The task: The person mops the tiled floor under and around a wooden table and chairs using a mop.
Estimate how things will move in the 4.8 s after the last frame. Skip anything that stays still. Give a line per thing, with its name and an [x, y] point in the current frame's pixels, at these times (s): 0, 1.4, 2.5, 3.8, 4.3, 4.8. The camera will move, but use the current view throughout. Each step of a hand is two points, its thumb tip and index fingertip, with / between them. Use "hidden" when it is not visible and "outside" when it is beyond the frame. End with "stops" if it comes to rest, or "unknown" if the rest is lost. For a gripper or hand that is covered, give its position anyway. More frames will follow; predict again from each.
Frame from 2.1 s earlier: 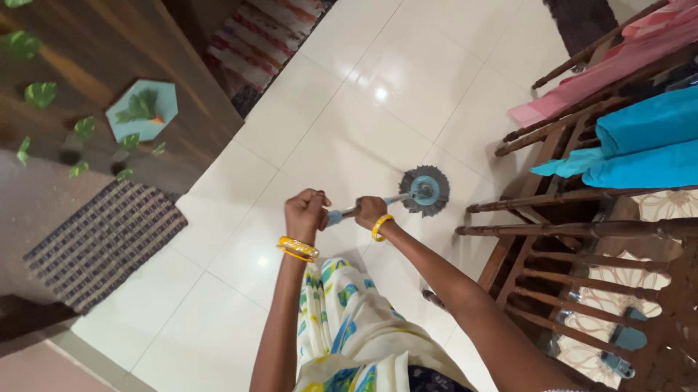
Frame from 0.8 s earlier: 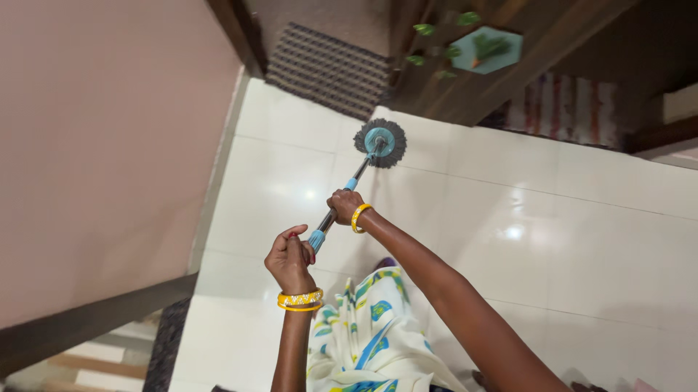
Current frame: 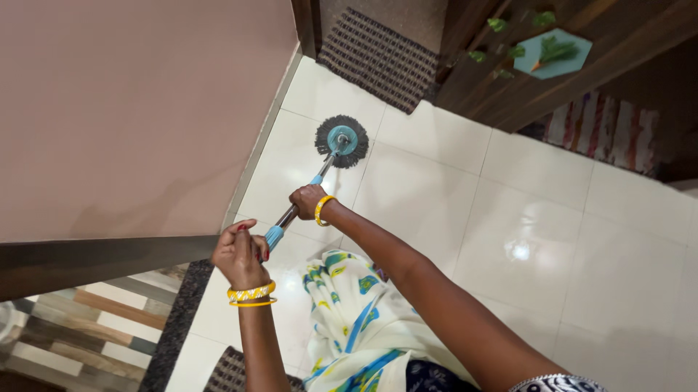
spin mop with blue and steel handle: [318, 180] [545, 246] [395, 175] [533, 325] [523, 354] [511, 352]
left hand: [243, 227]/[253, 225] [515, 222]/[513, 235] [323, 173]/[326, 183] [498, 310]/[486, 319] [537, 309]/[527, 317] [570, 291]/[558, 300]
right hand: [299, 209]/[300, 207] [493, 239]/[495, 239] [355, 189]/[357, 188] [485, 305]/[486, 306] [474, 306]/[480, 315] [477, 294]/[473, 297]

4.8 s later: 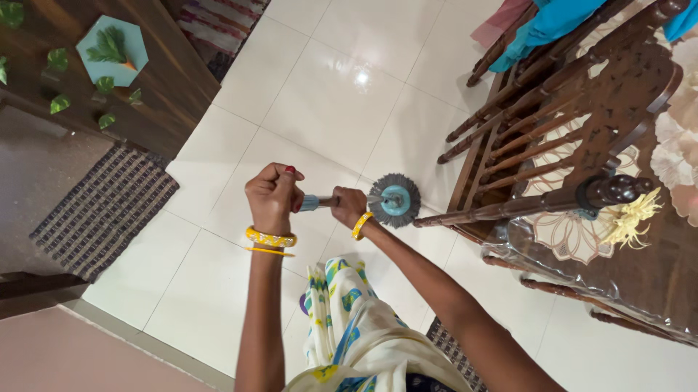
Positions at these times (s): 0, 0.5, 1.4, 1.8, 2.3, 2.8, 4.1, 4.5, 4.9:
spin mop with blue and steel handle: [371, 199] [322, 205] [244, 228] [324, 190] [382, 203] [319, 280] [294, 267] [315, 224] [256, 257]
left hand: [290, 170]/[298, 181] [242, 252]/[256, 262] [181, 313]/[197, 317] [287, 245]/[300, 250] [322, 230]/[332, 241] [242, 368]/[259, 372] [210, 347]/[224, 349] [250, 276]/[261, 280] [227, 353]/[241, 350]
right hand: [333, 198]/[336, 202] [308, 231]/[309, 230] [251, 252]/[250, 251] [322, 215]/[322, 213] [359, 224]/[362, 220] [306, 294]/[307, 292] [283, 281]/[288, 278] [307, 241]/[308, 237] [274, 278]/[273, 274]

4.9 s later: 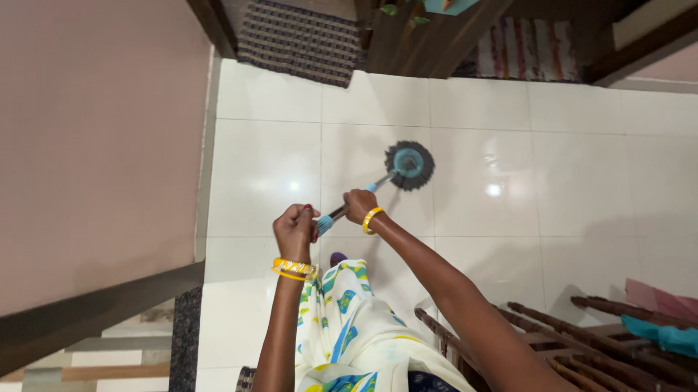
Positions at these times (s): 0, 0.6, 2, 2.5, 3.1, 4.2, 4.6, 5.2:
spin mop with blue and steel handle: [375, 186] [282, 217] [409, 160] [298, 202] [234, 377] [224, 179] [249, 147] [343, 151]
left hand: [309, 206]/[316, 216] [193, 283]/[203, 290] [358, 175]/[366, 183] [268, 283]/[278, 281] outside [221, 246]/[231, 243] [233, 204]/[246, 206] [294, 184]/[304, 190]
right hand: [347, 208]/[350, 206] [267, 241]/[269, 237] [382, 181]/[383, 179] [303, 230]/[300, 227] [260, 384]/[256, 382] [248, 201]/[243, 201] [265, 174]/[261, 173] [333, 174]/[333, 172]

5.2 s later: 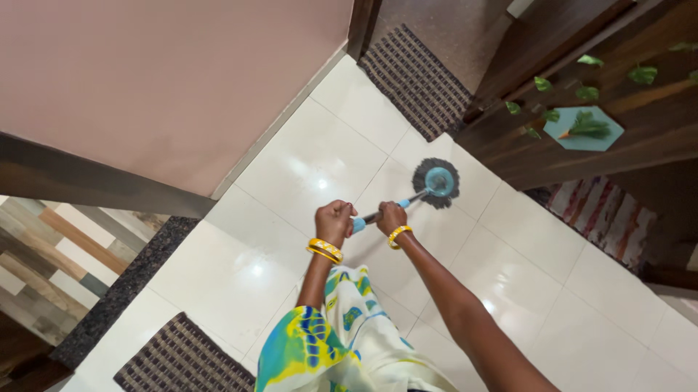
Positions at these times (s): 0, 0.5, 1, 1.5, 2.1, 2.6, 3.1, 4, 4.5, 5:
spin mop with blue and steel handle: [405, 203] [359, 197] [252, 226] outside outside [213, 288] [307, 223] [294, 281] [154, 369] [228, 317]
left hand: [350, 205]/[355, 215] [295, 228]/[303, 234] [192, 319]/[202, 319] outside outside outside [253, 283]/[264, 291] [201, 350]/[212, 355] outside outside
right hand: [379, 213]/[380, 211] [339, 216]/[340, 214] [259, 254]/[258, 250] outside outside [224, 299]/[223, 299] [303, 241]/[303, 239] [284, 291]/[285, 288] [149, 380]/[150, 376] [221, 324]/[221, 321]

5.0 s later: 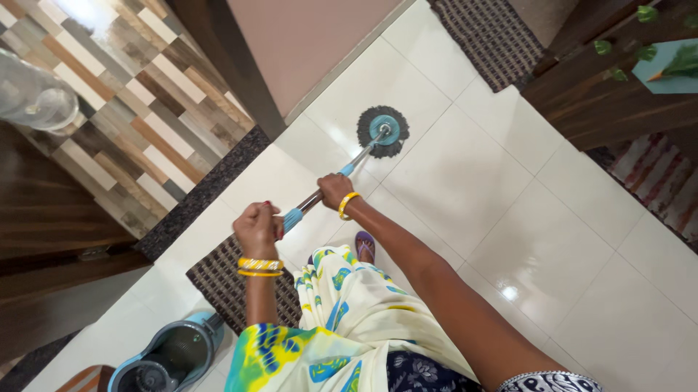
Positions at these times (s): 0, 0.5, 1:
spin mop with blue and steel handle: [348, 170] [452, 166] [492, 203]
left hand: [268, 204]/[276, 212] [403, 163]/[404, 175] [464, 160]/[460, 171]
right hand: [325, 194]/[325, 191] [416, 180]/[417, 178] [448, 199]/[450, 200]

